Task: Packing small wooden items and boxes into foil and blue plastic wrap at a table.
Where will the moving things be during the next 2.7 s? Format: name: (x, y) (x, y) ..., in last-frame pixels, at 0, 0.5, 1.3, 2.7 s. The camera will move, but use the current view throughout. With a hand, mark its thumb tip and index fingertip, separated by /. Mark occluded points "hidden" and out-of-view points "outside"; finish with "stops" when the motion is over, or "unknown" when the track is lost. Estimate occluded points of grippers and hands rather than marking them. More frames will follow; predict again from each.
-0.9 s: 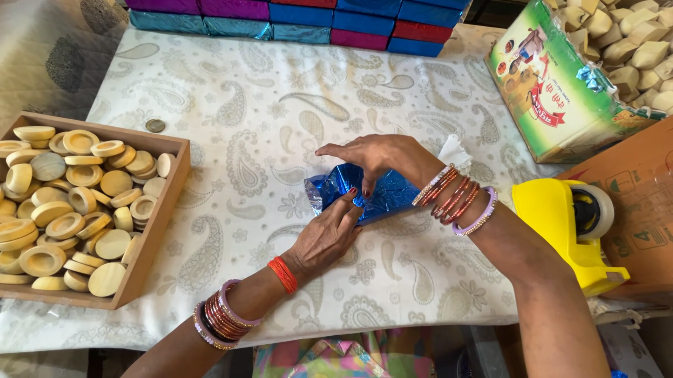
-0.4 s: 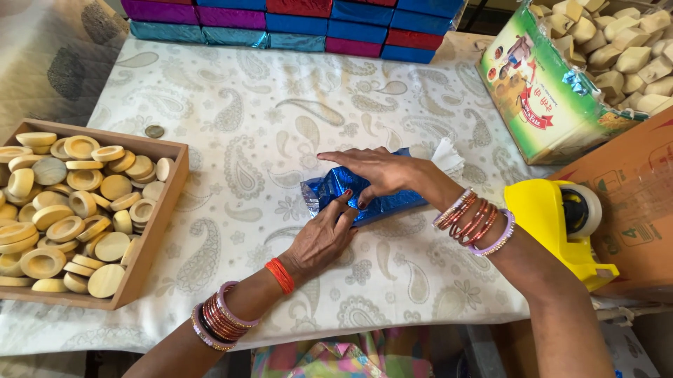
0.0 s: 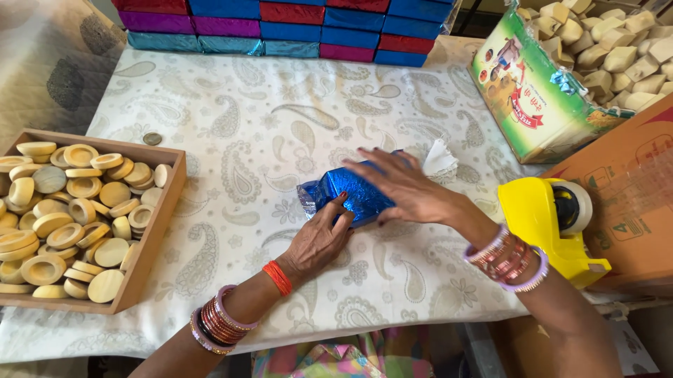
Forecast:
box wrapped in blue foil: (355, 194) (372, 193) (372, 186) (382, 173)
left hand: (349, 232)/(350, 215) (358, 175)/(348, 161) (318, 192)/(343, 170) (367, 191)/(350, 154)
right hand: (382, 225)/(348, 163) (406, 222)/(406, 209) (400, 210)/(410, 160) (405, 194)/(426, 157)

